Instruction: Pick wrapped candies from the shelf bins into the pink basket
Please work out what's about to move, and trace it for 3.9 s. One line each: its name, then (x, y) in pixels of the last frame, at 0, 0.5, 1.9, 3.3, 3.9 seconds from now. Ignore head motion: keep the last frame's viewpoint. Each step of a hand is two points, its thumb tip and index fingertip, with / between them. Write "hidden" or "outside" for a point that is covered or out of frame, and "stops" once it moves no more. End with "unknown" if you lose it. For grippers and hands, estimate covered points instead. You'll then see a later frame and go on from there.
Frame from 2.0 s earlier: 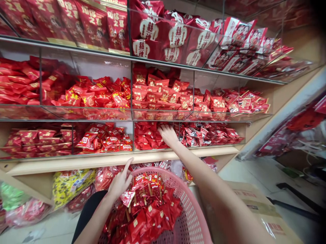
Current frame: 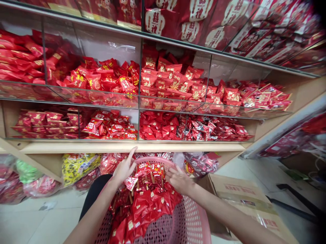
red wrapped candy: hidden hidden (168, 131) (160, 188) hidden
right hand: (169, 179)/(165, 178) (167, 180)/(163, 178) (167, 130)/(167, 130) (161, 184)/(160, 185) (162, 131)/(162, 129)

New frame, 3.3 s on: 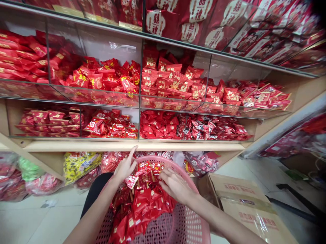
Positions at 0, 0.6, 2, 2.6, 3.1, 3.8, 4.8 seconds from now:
pink perforated plastic basket: (153, 207) (154, 204) (151, 211) (151, 210) (147, 209) (142, 210) (138, 194)
red wrapped candy: hidden (163, 130) (125, 213) hidden hidden hidden hidden
left hand: (135, 161)/(135, 147) (134, 161)/(135, 147) (134, 162)/(134, 147) (135, 161)/(135, 147) (127, 171)/(128, 157) (117, 171)/(121, 163) (134, 154)/(128, 158)
right hand: (161, 182)/(160, 182) (162, 130)/(162, 128) (127, 224)/(124, 205) (129, 208)/(128, 192) unknown

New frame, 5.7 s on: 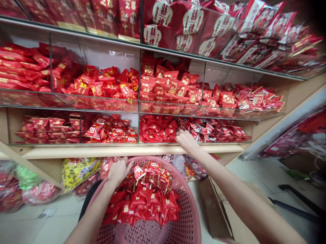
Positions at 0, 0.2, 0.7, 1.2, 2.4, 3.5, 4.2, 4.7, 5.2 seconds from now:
red wrapped candy: (173, 136) (173, 136) (165, 181) (162, 195) hidden hidden hidden hidden hidden
red wrapped candy: hidden hidden hidden hidden hidden hidden (161, 136) (153, 137) (141, 189)
right hand: (178, 139)/(178, 141) (179, 139)/(178, 140) (176, 178)/(178, 182) (168, 194)/(169, 195) (169, 137)/(170, 139) unknown

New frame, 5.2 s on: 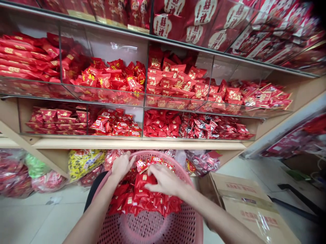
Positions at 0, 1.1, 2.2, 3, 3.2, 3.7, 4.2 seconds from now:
red wrapped candy: hidden hidden (166, 129) (160, 185) (159, 185) hidden hidden
right hand: (148, 186)/(151, 177) (141, 169)/(145, 164) (163, 133)/(168, 128) (159, 189)/(159, 183) (159, 189)/(160, 183) (160, 130)/(159, 128) (157, 128)/(155, 129)

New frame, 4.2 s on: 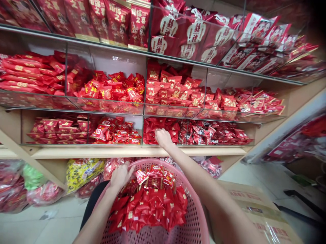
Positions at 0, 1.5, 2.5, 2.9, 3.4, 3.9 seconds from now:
red wrapped candy: (155, 134) (176, 192) (170, 189) (163, 177) (165, 180) (168, 180)
left hand: (134, 166)/(129, 167) (134, 166)/(129, 168) (136, 166)/(134, 164) (155, 173)/(158, 175) (160, 177)/(157, 182) (161, 177)/(158, 183)
right hand: (157, 135)/(155, 136) (179, 188)/(182, 191) (175, 184)/(173, 181) (171, 175)/(168, 171) (173, 176)/(171, 177) (178, 175)/(175, 176)

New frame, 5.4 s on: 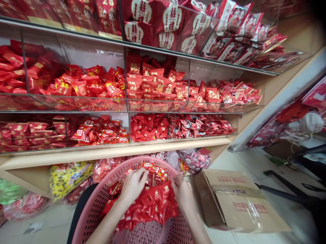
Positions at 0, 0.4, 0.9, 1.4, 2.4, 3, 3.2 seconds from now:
pink perforated plastic basket: (135, 209) (138, 208) (143, 210) (145, 214) (140, 216) stops
red wrapped candy: hidden hidden (152, 134) (150, 134) (142, 183) (140, 188) (137, 193)
left hand: (146, 171)/(146, 177) (121, 167)/(119, 163) (117, 171)/(117, 170) (117, 172)/(115, 171) (122, 179)/(116, 167) (127, 204)/(118, 174) (129, 205)/(119, 175)
right hand: (174, 180)/(172, 182) (176, 174)/(173, 175) (152, 135)/(154, 134) (153, 135)/(153, 137) (146, 176)/(150, 179) (145, 179)/(149, 183) (140, 184)/(145, 186)

